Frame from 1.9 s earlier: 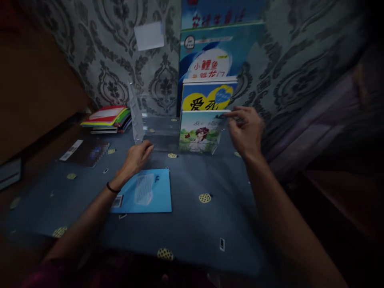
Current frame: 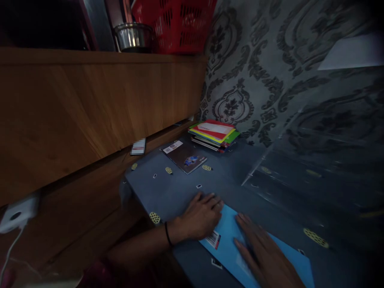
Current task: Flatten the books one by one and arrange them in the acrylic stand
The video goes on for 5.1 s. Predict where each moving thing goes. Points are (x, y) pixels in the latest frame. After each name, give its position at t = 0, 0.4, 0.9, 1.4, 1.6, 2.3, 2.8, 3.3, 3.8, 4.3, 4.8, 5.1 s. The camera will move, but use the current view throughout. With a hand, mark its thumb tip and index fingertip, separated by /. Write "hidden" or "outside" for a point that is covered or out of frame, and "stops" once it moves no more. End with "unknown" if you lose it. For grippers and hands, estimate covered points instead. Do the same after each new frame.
light blue book with a girl in a straw hat on the cover: (252, 254) (250, 256) (252, 256) (256, 259) (253, 257) (257, 259) (261, 264) (264, 266) (258, 261) (277, 264) outside outside
left hand: (220, 216)/(225, 205) (217, 214)/(223, 204) (214, 219)/(222, 210) (195, 246)/(211, 242) (195, 244)/(212, 242) (207, 235)/(215, 234) (239, 259)/(245, 250) outside (234, 274)/(262, 279) (241, 260)/(263, 266) (281, 255)/(265, 235) (245, 241)/(247, 235)
right hand: (238, 243)/(232, 218) (282, 274)/(275, 242) (284, 280)/(277, 245) (271, 272)/(266, 243) (232, 245)/(226, 221) outside/(201, 258) outside/(295, 262) outside/(307, 254) outside/(296, 253) outside/(306, 258) outside/(365, 287) outside/(345, 282)

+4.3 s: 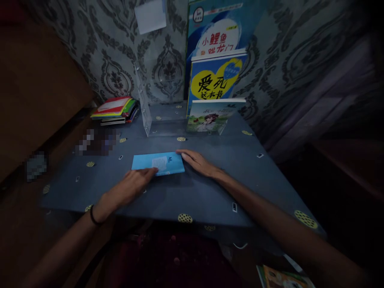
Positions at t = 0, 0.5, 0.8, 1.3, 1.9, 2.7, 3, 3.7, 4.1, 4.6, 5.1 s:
light blue book with a girl in a straw hat on the cover: (158, 164) (164, 165) (169, 177) (169, 177) (169, 177) (169, 176) (169, 169) (169, 165) (168, 164) (170, 166) (171, 168)
left hand: (146, 177)/(158, 171) (149, 158)/(151, 155) (150, 167)/(152, 163) (151, 169)/(158, 163) (162, 164)/(166, 158) (176, 211)/(194, 212) (178, 196)/(197, 196) (146, 153)/(151, 145) (148, 153)/(153, 147) (153, 156)/(156, 149) (153, 156)/(155, 150)
right hand: (181, 153)/(173, 151) (191, 147)/(183, 146) (188, 149)/(186, 149) (143, 170)/(141, 155) (187, 149)/(180, 143) (184, 153)/(178, 148) (178, 148)/(173, 145) (152, 170)/(144, 166) (156, 202)/(142, 193) (165, 167)/(162, 156) (175, 156)/(173, 147)

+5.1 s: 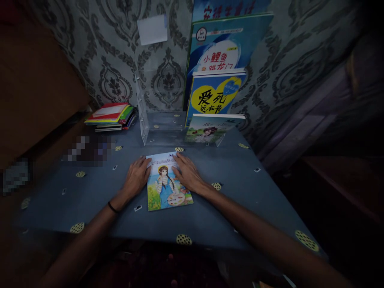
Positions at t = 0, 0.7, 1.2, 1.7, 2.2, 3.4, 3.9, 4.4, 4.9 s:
light blue book with a girl in a straw hat on the cover: (168, 180) (150, 183) (153, 182) (152, 181) (154, 183) (151, 181) (150, 182) (149, 181) (144, 185)
left hand: (149, 167)/(152, 161) (163, 169)/(174, 166) (167, 171)/(183, 170) (168, 171)/(180, 169) (151, 160)/(159, 156) (127, 219)/(145, 219) (126, 229)/(143, 215) (124, 227)/(142, 216) (123, 227)/(143, 216)
right hand: (173, 168)/(171, 158) (189, 166)/(181, 163) (185, 164)/(178, 156) (183, 166)/(176, 159) (182, 167)/(175, 164) (181, 170)/(175, 168) (139, 216)/(130, 212) (136, 211)/(128, 207) (147, 171)/(144, 162)

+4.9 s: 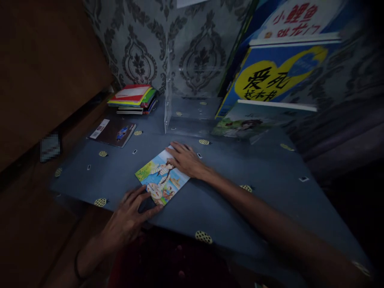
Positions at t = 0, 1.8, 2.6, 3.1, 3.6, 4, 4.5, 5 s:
light blue book with a girl in a straw hat on the cover: (164, 174) (176, 182) (273, 112) (283, 99) (257, 113) stops
left hand: (142, 212)/(162, 206) (182, 156)/(173, 149) (248, 103)/(236, 96) (254, 91)/(250, 84) (229, 106)/(230, 104) (227, 110)/(227, 110) (227, 111)/(228, 111) (228, 112)/(228, 113)
right hand: (167, 161)/(165, 151) (189, 173)/(198, 148) (292, 116)/(267, 114) unknown

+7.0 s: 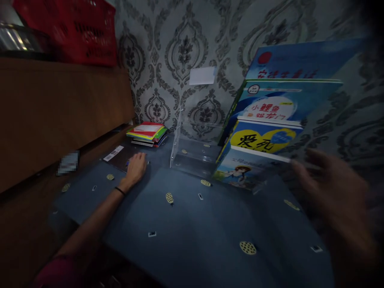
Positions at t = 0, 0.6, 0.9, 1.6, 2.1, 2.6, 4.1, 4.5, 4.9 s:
glossy book with dark brown back and blue-purple front: (125, 158) (126, 159) (126, 160) (146, 196) (161, 213) (160, 212) (162, 218) stops
left hand: (146, 160)/(147, 157) (125, 153)/(120, 151) (126, 155)/(121, 151) (152, 180)/(157, 176) (154, 177)/(161, 176) (151, 176)/(158, 171) (153, 191)/(163, 187) (153, 191)/(163, 186) (151, 191)/(160, 186)

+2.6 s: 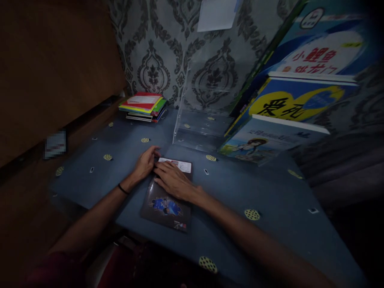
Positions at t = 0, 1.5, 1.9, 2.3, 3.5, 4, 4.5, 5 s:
glossy book with dark brown back and blue-purple front: (170, 193) (171, 194) (170, 192) (169, 191) (191, 206) (187, 230) (200, 232) (190, 193)
left hand: (153, 155)/(160, 149) (157, 170)/(167, 165) (157, 170)/(167, 164) (155, 170)/(164, 163) (166, 244)/(159, 210) (148, 244)/(160, 223) (155, 214)/(158, 205) (170, 167)/(167, 161)
right hand: (153, 180)/(151, 173) (190, 184)/(184, 173) (184, 224)/(178, 206) (181, 229)/(175, 213) (207, 208)/(201, 189) unknown

